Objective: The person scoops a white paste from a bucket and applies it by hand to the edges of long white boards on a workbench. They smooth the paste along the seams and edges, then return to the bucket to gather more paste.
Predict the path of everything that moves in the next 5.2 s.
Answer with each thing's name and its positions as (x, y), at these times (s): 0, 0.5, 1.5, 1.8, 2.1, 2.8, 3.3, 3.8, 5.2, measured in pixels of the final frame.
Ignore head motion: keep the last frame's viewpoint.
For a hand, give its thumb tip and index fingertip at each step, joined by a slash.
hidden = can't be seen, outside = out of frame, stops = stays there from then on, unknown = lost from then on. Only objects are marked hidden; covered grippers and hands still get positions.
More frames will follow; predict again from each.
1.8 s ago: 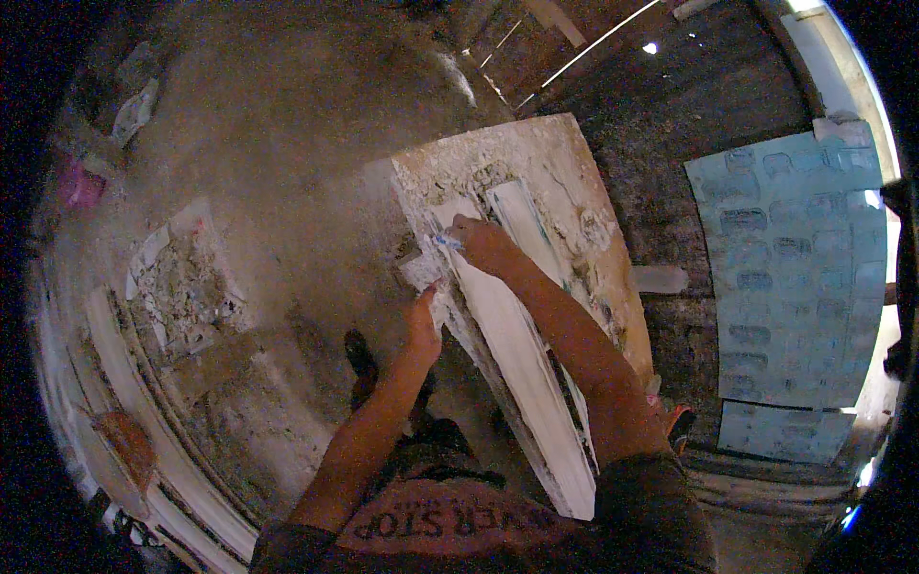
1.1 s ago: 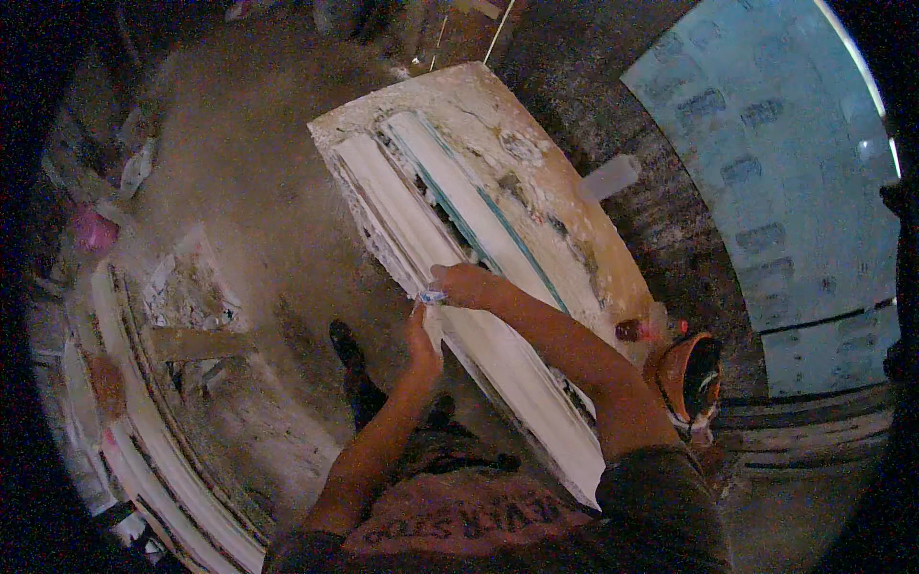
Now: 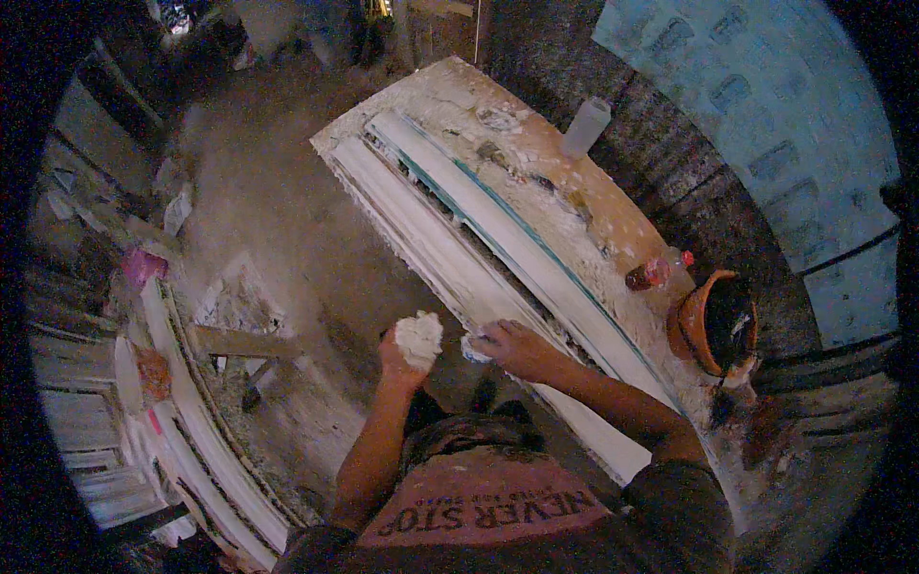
small blue and white scraper: (472, 349) (433, 295) (374, 209) (326, 166) (361, 205) (570, 424) (565, 447) (526, 317) hidden
lump of white plaster: (418, 339) (418, 322) (330, 343) (306, 334) (309, 324) (425, 405) (527, 439) (419, 353) (549, 450)
left hand: (419, 327)/(432, 317) (375, 311)/(393, 296) (313, 321)/(318, 293) (289, 320)/(317, 292) (291, 309)/(309, 294) (441, 398)/(439, 394) (532, 425)/(545, 426) (425, 341)/(435, 339) (541, 439)/(556, 433)
right hand: (494, 358)/(472, 338) (447, 326)/(432, 318) (381, 211)/(377, 195) (334, 164)/(327, 164) (371, 208)/(370, 206) (578, 434)/(575, 431) (575, 455)/(561, 440) (533, 327)/(524, 312) (684, 450)/(682, 437)

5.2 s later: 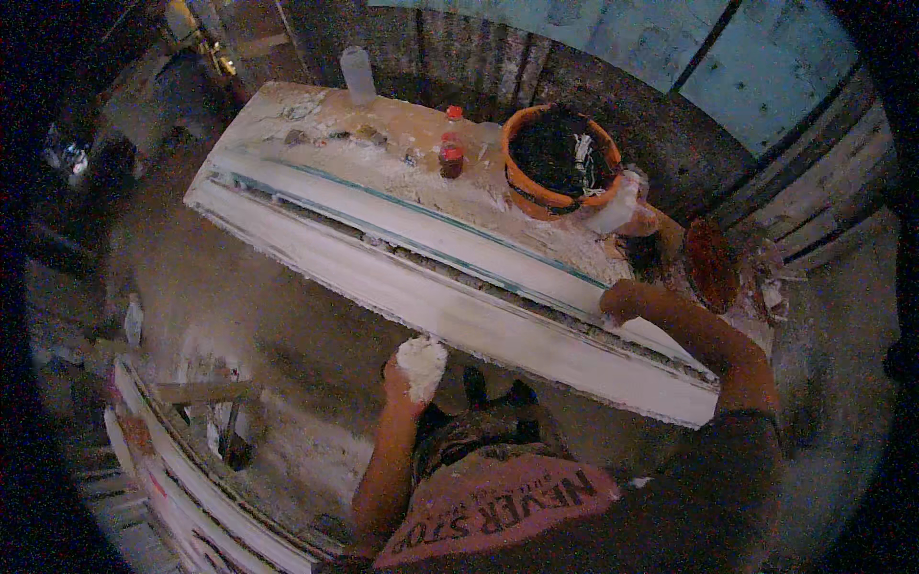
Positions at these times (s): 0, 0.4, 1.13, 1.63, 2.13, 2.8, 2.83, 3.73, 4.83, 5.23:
small blue and white scraper: hidden (437, 325) (305, 252) (305, 265) (289, 249) (291, 247) (295, 249) (406, 319) (409, 316) (463, 342)
lump of white plaster: (422, 366) (433, 354) (310, 367) (333, 334) (348, 352) (352, 364) (351, 361) (423, 358) (427, 354) (479, 372)
left hand: (405, 355)/(421, 345) (440, 338)/(442, 330) (287, 361)/(292, 346) (310, 330)/(323, 315) (323, 351)/(336, 332) (329, 361)/(339, 345) (328, 359)/(339, 342) (395, 351)/(406, 333) (401, 346)/(415, 328) (456, 360)/(463, 344)
right hand: (615, 322)/(607, 309) (458, 325)/(426, 325) (315, 256)/(306, 247) (305, 251)/(300, 251) (296, 241)/(294, 241) (299, 238)/(290, 236) (303, 240)/(294, 238) (421, 322)/(406, 314) (419, 302)/(413, 300) (472, 331)/(467, 325)

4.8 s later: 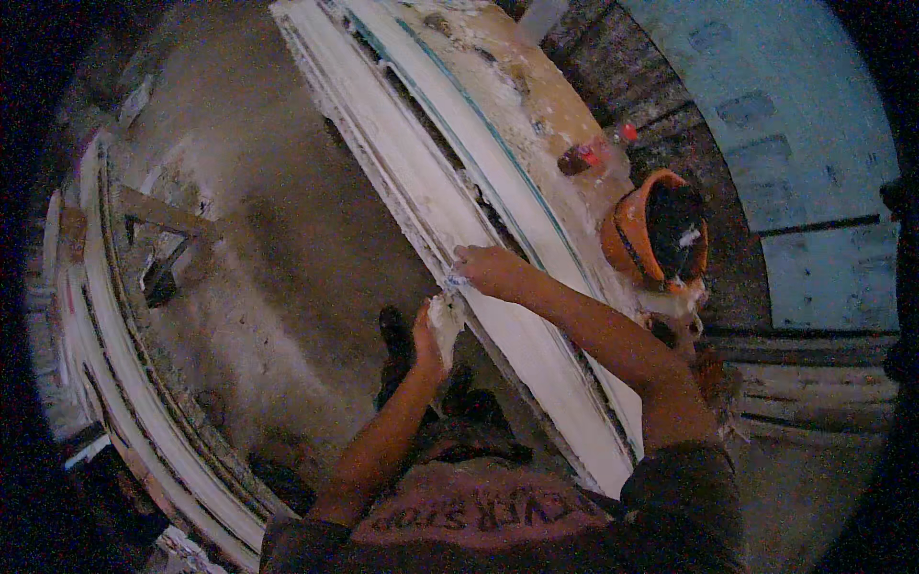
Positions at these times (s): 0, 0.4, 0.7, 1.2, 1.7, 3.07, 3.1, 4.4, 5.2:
small blue and white scraper: (454, 281) (490, 334) (531, 385) (553, 422) (448, 402) (487, 413) (493, 414) (540, 376) (527, 380)
lump of white plaster: (447, 324) (484, 367) (520, 415) (529, 438) (445, 420) (483, 434) (488, 435) (463, 442) (467, 497)
left hand: (425, 303)/(448, 292) (473, 346)/(483, 333) (511, 397)/(527, 387) (529, 422)/(544, 414) (413, 396)/(438, 383) (464, 419)/(481, 404) (468, 419)/(486, 405) (424, 420)/(458, 427) (443, 480)/(482, 464)
right hand: (472, 273)/(467, 268) (505, 330)/(502, 321) (539, 384)/(539, 375) (564, 428)/(556, 411) (518, 344)/(508, 323) (565, 463)/(562, 449) (557, 469)/(554, 454) (544, 388)/(538, 372) (536, 377)/(534, 371)

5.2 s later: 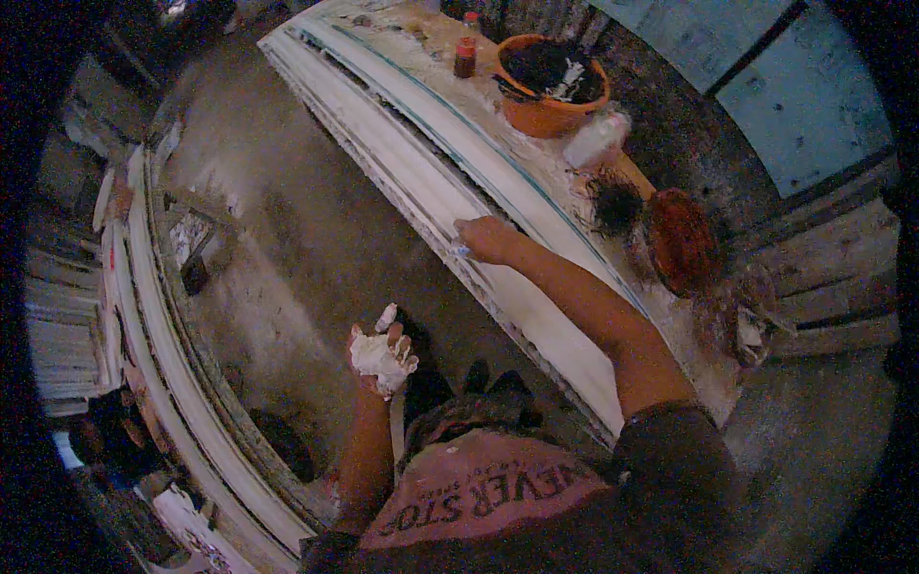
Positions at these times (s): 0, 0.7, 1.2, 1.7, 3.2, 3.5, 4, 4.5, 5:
small blue and white scraper: (461, 250) (549, 338) (442, 306) (354, 166) hidden hidden (579, 394) (553, 296) (562, 314)
lump of white plaster: (379, 359) (458, 344) (419, 311) (324, 274) (460, 409) (547, 399) (549, 389) (495, 350) (552, 362)
left hand: (352, 329)/(391, 311) (455, 325)/(472, 323) (435, 301)/(436, 291) (300, 258)/(318, 246) (454, 397)/(460, 376) (550, 393)/(560, 378) (574, 394)/(571, 380) (504, 338)/(506, 332) (531, 342)/(554, 336)
right hand: (470, 247)/(466, 238) (556, 348)/(556, 330) (470, 320)/(442, 300) (366, 167)/(351, 158) (675, 473)/(674, 462) (705, 475)/(706, 466) (595, 405)/(586, 388) (560, 303)/(552, 286) (570, 316)/(568, 303)

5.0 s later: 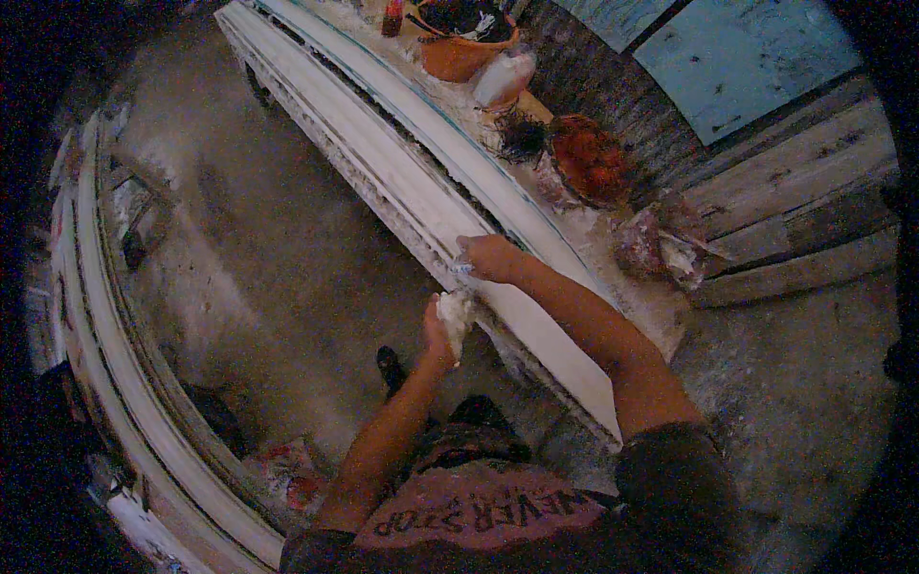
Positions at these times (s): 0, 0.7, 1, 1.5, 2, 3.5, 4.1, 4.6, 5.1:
small blue and white scraper: (462, 267) (571, 375) (539, 386) (531, 338) (519, 339) (594, 411) (593, 416) (618, 420) hidden
lump of white plaster: (455, 319) (525, 397) (511, 397) (462, 392) (452, 442) (535, 405) (502, 437) (545, 422) (528, 403)
left hand: (432, 297)/(457, 292) (508, 379)/(531, 374) (496, 380)/(514, 371) (426, 376)/(462, 364) (417, 412)/(462, 407) (524, 389)/(545, 377) (501, 419)/(508, 399) (559, 415)/(557, 402) (543, 392)/(536, 381)
right hand: (471, 269)/(468, 256) (580, 378)/(580, 364) (551, 395)/(539, 378) (542, 349)/(534, 331) (529, 336)/(522, 332) (602, 417)/(594, 404) (602, 414)/(596, 405) (626, 423)/(619, 414) (608, 444)/(596, 438)

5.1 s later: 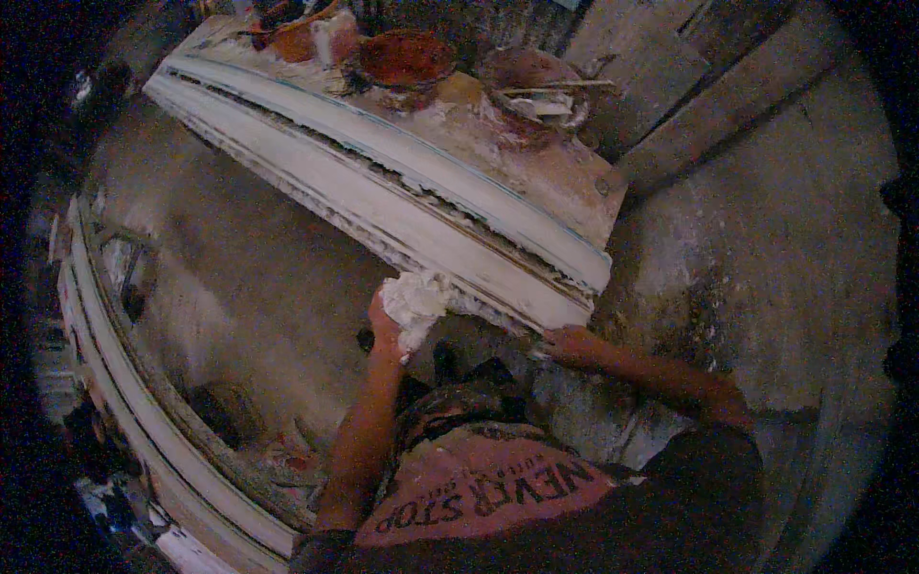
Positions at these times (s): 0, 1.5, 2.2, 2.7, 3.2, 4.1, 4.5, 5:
small blue and white scraper: hidden hidden (261, 123) (373, 180) (344, 175) (298, 168) (146, 180) (203, 65)
lump of white plaster: (416, 304) (207, 215) (195, 231) (199, 234) (206, 184) (198, 203) (166, 208) (113, 187)
left hand: (424, 287)/(427, 282) (226, 203)/(225, 193) (179, 228)/(192, 215) (197, 219)/(206, 210) (210, 175)/(214, 163) (199, 192)/(211, 190) (173, 195)/(178, 194) (106, 184)/(113, 182)
right hand: (551, 351)/(532, 344) (211, 201)/(223, 179) (268, 119)/(268, 117) (381, 176)/(382, 172) (585, 285)/(585, 273) (293, 175)/(309, 163) (153, 174)/(152, 167) (198, 77)/(204, 63)

